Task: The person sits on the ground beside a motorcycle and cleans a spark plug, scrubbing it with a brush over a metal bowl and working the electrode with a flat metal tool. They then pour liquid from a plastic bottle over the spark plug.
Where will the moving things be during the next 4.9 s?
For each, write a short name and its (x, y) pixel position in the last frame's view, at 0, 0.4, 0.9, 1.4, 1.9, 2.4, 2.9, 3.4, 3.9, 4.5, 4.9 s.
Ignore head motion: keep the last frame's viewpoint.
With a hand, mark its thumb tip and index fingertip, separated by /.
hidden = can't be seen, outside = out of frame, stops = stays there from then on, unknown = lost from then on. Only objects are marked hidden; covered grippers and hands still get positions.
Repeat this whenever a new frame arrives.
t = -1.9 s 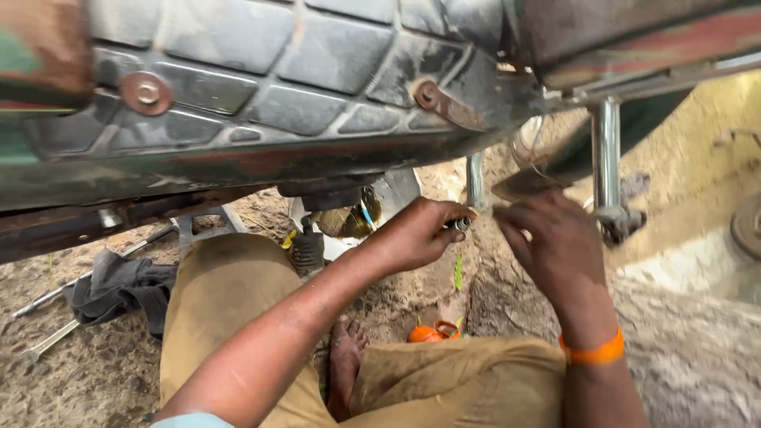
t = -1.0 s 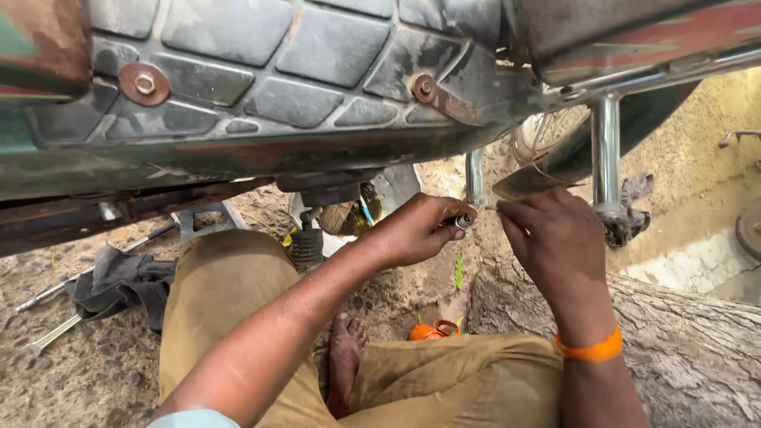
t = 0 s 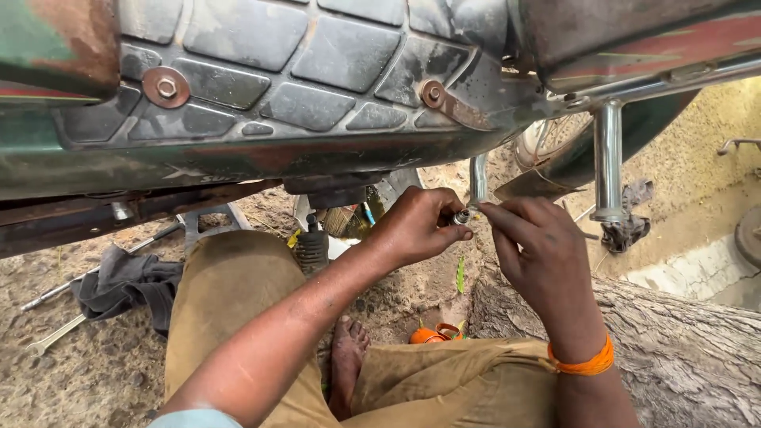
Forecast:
thin flat metal tool: (477, 209) (478, 214) (479, 212) (476, 211) (486, 211) (483, 209) (489, 200) (479, 206) (478, 198) (480, 205) (477, 206)
left hand: (471, 235)/(462, 217) (472, 238)/(455, 230) (473, 239)/(457, 227) (469, 237)/(462, 225) (470, 222)/(475, 208) (455, 211)/(462, 207) (449, 205)/(458, 203) (452, 203)/(456, 199) (459, 208)/(458, 200) (459, 213)/(464, 205) (461, 213)/(463, 204)
right hand: (492, 228)/(483, 207) (499, 227)/(492, 210) (502, 227)/(493, 211) (500, 227)/(493, 211) (502, 222)/(500, 206) (496, 219)/(493, 205) (500, 214)/(500, 201) (485, 216)/(481, 201) stops

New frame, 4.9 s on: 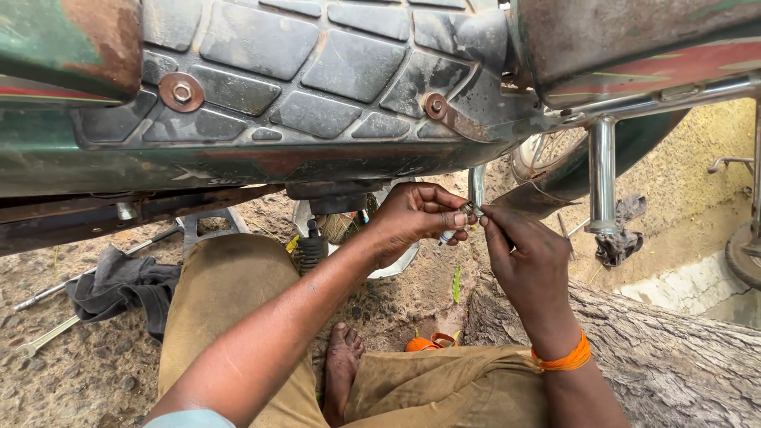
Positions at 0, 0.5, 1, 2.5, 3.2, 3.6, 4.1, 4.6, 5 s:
thin flat metal tool: (478, 210) hidden hidden hidden hidden hidden hidden (582, 227) (567, 221)
left hand: (462, 217)/(463, 208) (459, 220)/(461, 209) (456, 217)/(466, 219) (455, 225)/(462, 224) (451, 218)/(461, 225) (457, 219)/(466, 227) (468, 239)/(463, 220) (478, 243)/(467, 220) (481, 242)/(465, 220)
right hand: (484, 222)/(486, 205) (483, 223)/(484, 205) (485, 226)/(484, 211) (480, 228)/(478, 211) (477, 226)/(478, 211) (481, 227)/(481, 213) (513, 217)/(512, 200) (520, 221)/(512, 209) (503, 215)/(505, 205)

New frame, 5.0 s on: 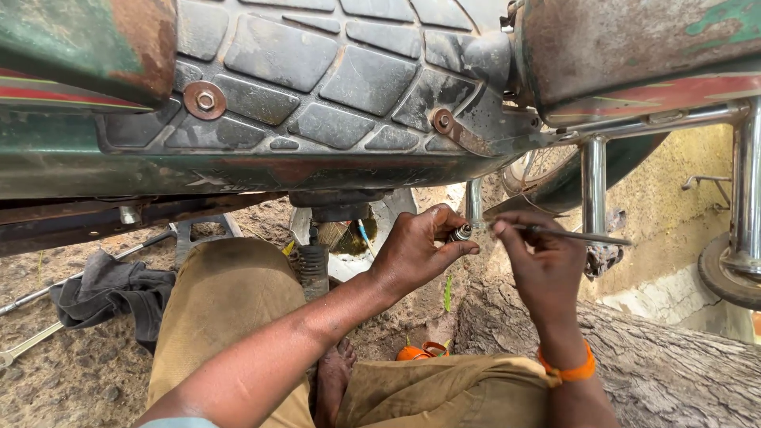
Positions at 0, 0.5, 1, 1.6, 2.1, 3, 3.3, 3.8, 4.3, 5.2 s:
thin flat metal tool: (559, 233) (554, 228) (566, 230) (552, 219) (553, 219) (553, 213) (551, 217) (549, 221) (545, 226) (547, 234)
right hand: (498, 227)/(501, 217) (494, 231)/(497, 221) (494, 226)/(494, 220) (490, 222)/(489, 214) (490, 224)/(489, 218) (489, 222)/(490, 217) (488, 226)/(489, 219) (488, 226)/(488, 221) (486, 227)/(485, 220) (489, 226)/(493, 220)

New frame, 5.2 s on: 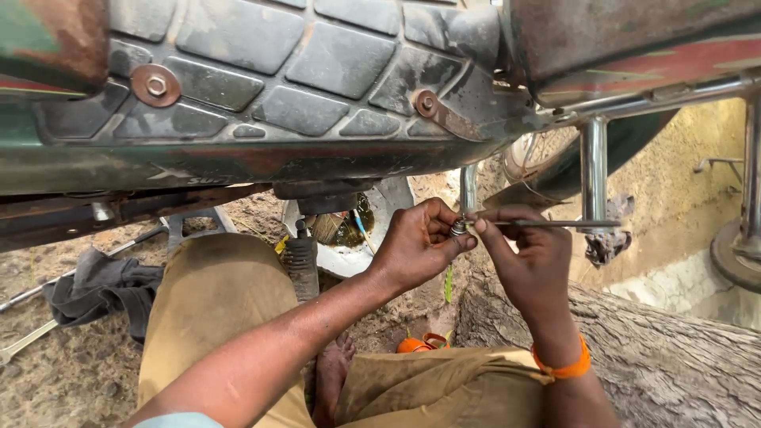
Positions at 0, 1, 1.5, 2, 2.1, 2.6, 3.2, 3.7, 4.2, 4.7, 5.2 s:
spark plug: (458, 227) (457, 221) (457, 223) (456, 227) (456, 229) (447, 233) stops
thin flat metal tool: (547, 222) (547, 206) (550, 203) (560, 209) (560, 209) (537, 219) (556, 202) (549, 202) (537, 206) stops
left hand: (471, 241)/(457, 229) (472, 237)/(456, 229) (472, 237)/(458, 228) (462, 223)/(468, 215) (460, 220)/(474, 215) (450, 214)/(472, 216) (445, 210)/(466, 208) (444, 209)/(460, 215) (446, 210)/(464, 218) (448, 210)/(463, 218) (450, 216)/(463, 225)

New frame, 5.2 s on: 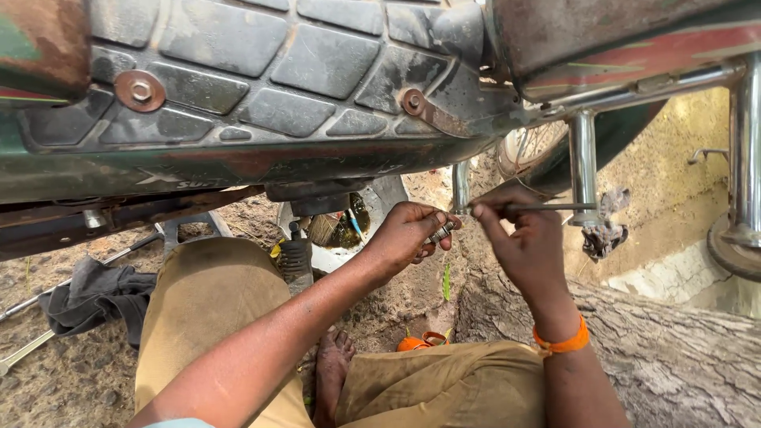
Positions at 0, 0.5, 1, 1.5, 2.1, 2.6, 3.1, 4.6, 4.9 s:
spark plug: (440, 232) (442, 235) (445, 225) (449, 220) (441, 222) (424, 217) hidden hidden (413, 227)
thin flat metal tool: (531, 207) (547, 215) (532, 217) (549, 213) (545, 212) (665, 311) hidden hidden hidden
left hand: (444, 217)/(457, 225) (446, 219)/(461, 230) (444, 213)/(457, 218) (456, 238)/(464, 213) (454, 239)/(463, 214) (435, 227)/(447, 211) (426, 234)/(421, 233) (429, 236)/(427, 231) (433, 223)/(418, 231)
right hand: (474, 215)/(476, 211) (477, 213)/(480, 210) (468, 219)/(471, 214) (486, 220)/(486, 213) (482, 223)/(482, 218) (613, 299)/(604, 291) (394, 299)/(397, 269) unknown

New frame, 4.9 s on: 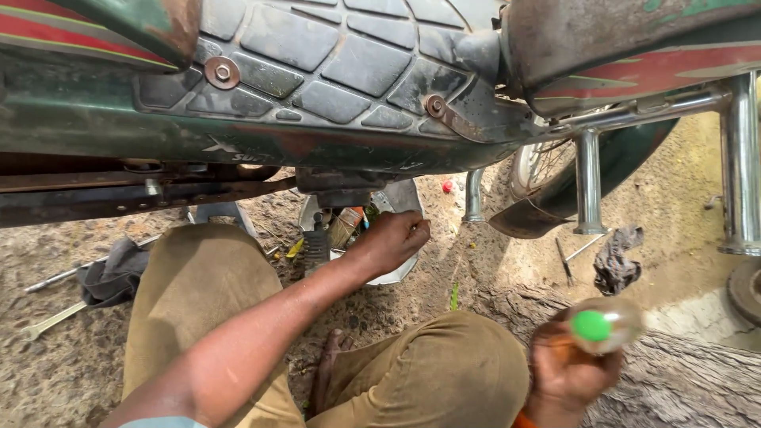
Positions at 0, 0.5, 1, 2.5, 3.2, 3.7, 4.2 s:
spark plug: (414, 229) (471, 230) (465, 229) (441, 236) hidden hidden (417, 226)
plastic bottle with green cap: (594, 333) (593, 300) (579, 299) (600, 314) (590, 293) (554, 280) (594, 289)
left hand: (431, 227)/(418, 235) (469, 221)/(462, 238) (467, 228)/(464, 246) (454, 220)/(457, 227) (422, 231)/(430, 226) (447, 254)/(447, 249) (417, 236)/(422, 217)
right hand: (616, 335)/(606, 307) (598, 300)/(593, 271) (548, 287)/(579, 270) (570, 297)/(596, 286) (608, 303)/(591, 277) (570, 288)/(546, 263) (602, 294)/(587, 269)

